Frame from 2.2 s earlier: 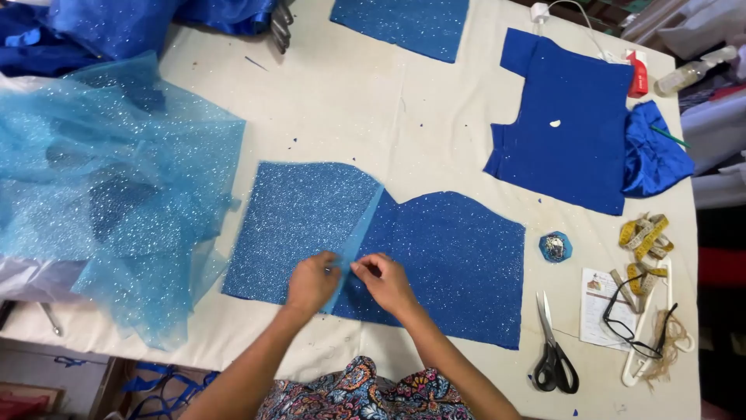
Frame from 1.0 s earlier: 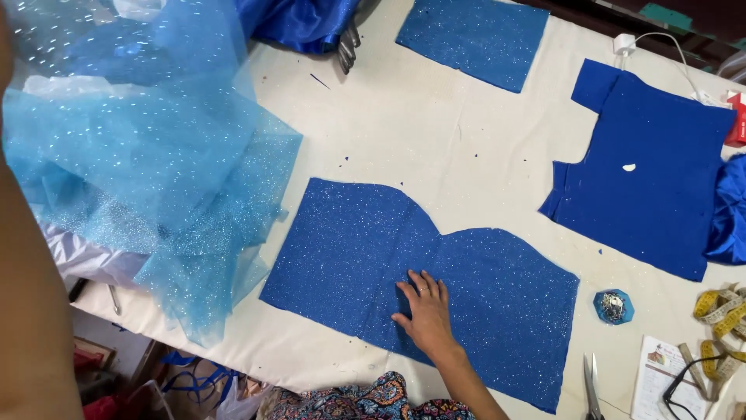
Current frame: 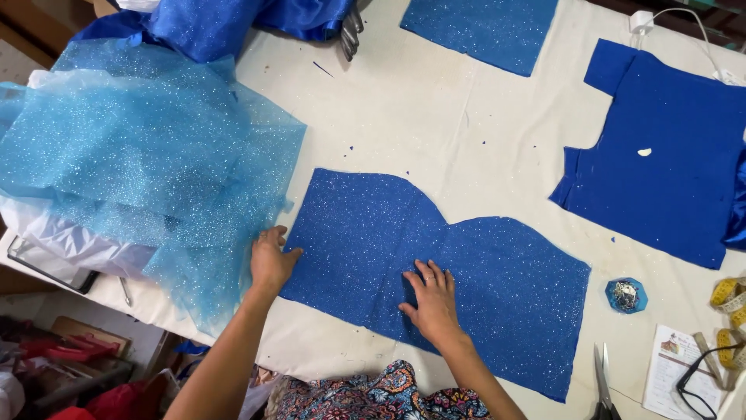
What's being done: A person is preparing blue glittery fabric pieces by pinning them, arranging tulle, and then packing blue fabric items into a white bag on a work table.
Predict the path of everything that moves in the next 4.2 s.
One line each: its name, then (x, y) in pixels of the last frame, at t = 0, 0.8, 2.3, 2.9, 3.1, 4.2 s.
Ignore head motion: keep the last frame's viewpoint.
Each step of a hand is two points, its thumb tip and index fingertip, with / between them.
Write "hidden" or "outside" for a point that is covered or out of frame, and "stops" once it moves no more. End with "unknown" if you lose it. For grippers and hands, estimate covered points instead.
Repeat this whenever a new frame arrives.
left hand: (298, 252)/(284, 233) (295, 257)/(291, 245) (332, 257)/(324, 235) (306, 245)/(276, 233) (305, 245)/(281, 233) (313, 221)/(300, 212)
right hand: (401, 305)/(404, 276) (404, 306)/(407, 276) (471, 289)/(493, 268) (562, 327)/(585, 333) (562, 327)/(579, 332) (620, 289)/(628, 297)

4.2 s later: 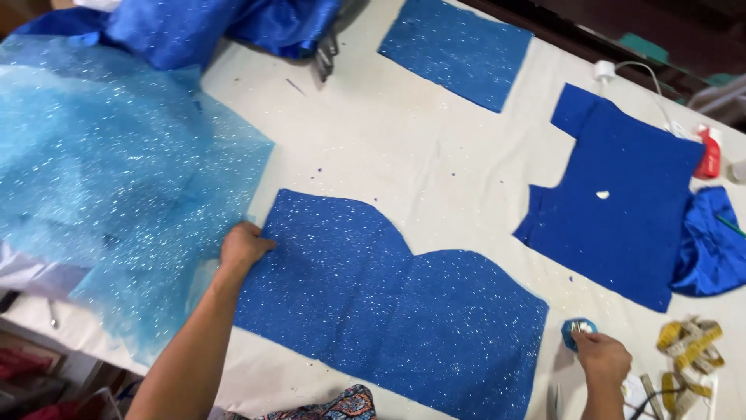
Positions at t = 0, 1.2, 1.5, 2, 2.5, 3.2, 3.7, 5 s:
blue glittery sweetheart bodice panel: (387, 315) (372, 300) (369, 295) (364, 288) (366, 288) (380, 295) (374, 301) (389, 304)
small sewing pin: hidden (342, 237) (290, 214) (290, 207) (289, 206) (291, 207) hidden hidden
left hand: (274, 247)/(261, 236) (286, 214)/(281, 211) (288, 209)/(283, 202) (281, 199)/(278, 199) (284, 199)/(282, 198) (271, 190)/(272, 195) (259, 273)/(233, 264) (235, 300)/(234, 307)
right hand: (575, 331)/(583, 339) (345, 239)/(346, 236) (293, 219)/(292, 214) (295, 213)/(294, 209) (291, 214)/(291, 209) (291, 215)/(298, 205) (539, 317)/(546, 313) unknown

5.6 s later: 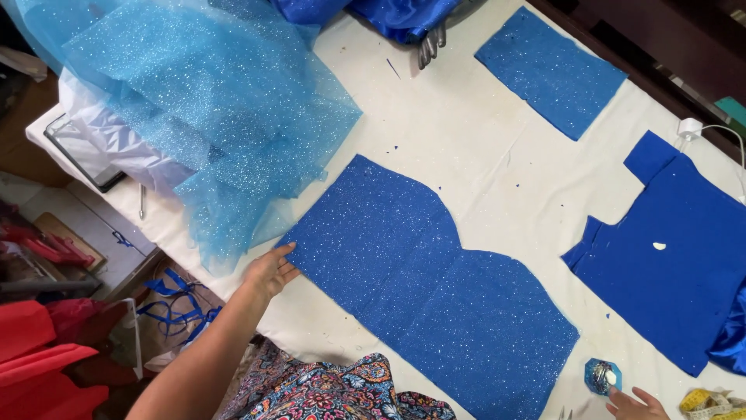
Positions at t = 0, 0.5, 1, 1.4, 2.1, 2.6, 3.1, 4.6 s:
small sewing pin: hidden (562, 329) (312, 254) (309, 256) (306, 253) (307, 253) (308, 254) hidden
left hand: (297, 245)/(280, 250) (295, 245)/(281, 253) (296, 237)/(282, 245) (298, 238)/(286, 244) (303, 253)/(300, 246) (296, 248)/(286, 243) (293, 253)/(292, 247) (334, 206)/(322, 196)
right hand: (630, 381)/(622, 381) (567, 328)/(585, 318) (312, 257)/(323, 246) (311, 260)/(314, 253) (313, 258)/(313, 254) (309, 255)/(315, 251) (310, 255)/(315, 247) (468, 313)/(484, 300)

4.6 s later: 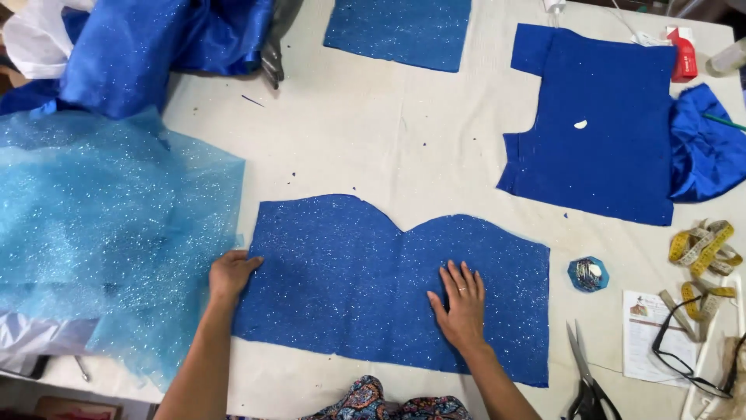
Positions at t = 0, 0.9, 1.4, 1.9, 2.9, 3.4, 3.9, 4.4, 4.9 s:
small sewing pin: hidden hidden hidden hidden hidden hidden hidden (598, 273) (536, 257)
left hand: (261, 263)/(248, 258) (392, 282)/(385, 244) (391, 278)/(384, 240) (391, 280)/(385, 240) (391, 278)/(387, 241) (395, 278)/(394, 234) (393, 279)/(393, 237) (394, 279)/(391, 242) (395, 267)/(389, 243)
right hand: (429, 293)/(439, 271) (434, 282)/(445, 261) (461, 275)/(474, 257) (452, 230)/(461, 210) (467, 223)/(474, 211) (612, 270)/(609, 264) (582, 271)/(585, 274) (600, 279)/(603, 272) (541, 258)/(542, 251)

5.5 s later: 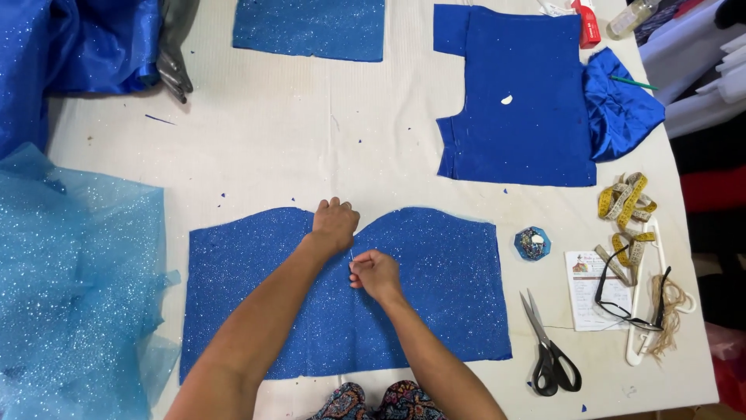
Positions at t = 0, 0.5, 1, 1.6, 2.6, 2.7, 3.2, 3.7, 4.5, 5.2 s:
blue glittery sweetheart bodice panel: (346, 294) (346, 294) (346, 295) (346, 296) (347, 296) (347, 297) (347, 297) (345, 299) (349, 297) (358, 217)
left hand: (348, 229)/(350, 228) (346, 235)/(348, 229) (348, 239)/(349, 230) (351, 245)/(356, 238) (348, 246)/(356, 238) (348, 245)/(356, 238) (348, 244)/(357, 239) (330, 241)/(332, 227) (208, 249)/(203, 238) (229, 183)/(207, 179)
right hand: (352, 267)/(354, 264) (353, 267)/(354, 262) (354, 268)/(353, 265) (354, 268)/(352, 262) (349, 267)/(356, 261) (348, 270)/(353, 263) (351, 266)/(352, 265) (382, 256)/(393, 248) (484, 251)/(493, 247) (492, 196)/(509, 196)

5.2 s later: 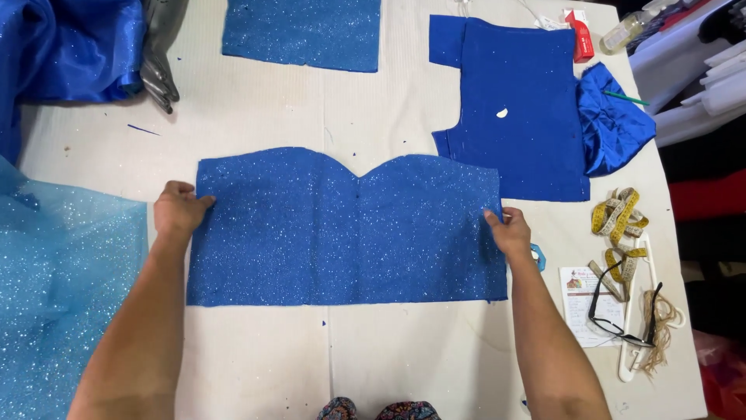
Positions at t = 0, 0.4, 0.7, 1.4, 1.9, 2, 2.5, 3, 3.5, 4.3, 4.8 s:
blue glittery sweetheart bodice panel: (350, 233) (348, 234) (348, 242) (342, 248) (346, 245) (349, 246) (349, 250) stops
small sewing pin: hidden hidden hidden hidden hidden hidden (515, 268) (367, 290) (357, 292) (354, 294) (351, 298)
left hand: (214, 197)/(191, 192) (199, 281)/(188, 277) (194, 291)/(186, 285) (191, 303)/(179, 297) (198, 290)/(180, 286) (199, 289)/(179, 285) (185, 304)/(190, 310) (306, 307)/(309, 314) (347, 300)/(342, 314) (354, 305)/(346, 314) (354, 306)/(349, 311)
right hand: (486, 212)/(503, 211) (495, 275)/(506, 270) (496, 289)/(503, 287) (530, 262)/(534, 260) (527, 247)/(527, 250) (537, 245)/(536, 247) (528, 266)/(529, 263) (371, 292)/(369, 287) (358, 292)/(357, 289) (355, 294)/(356, 291) (351, 298)/(353, 294)

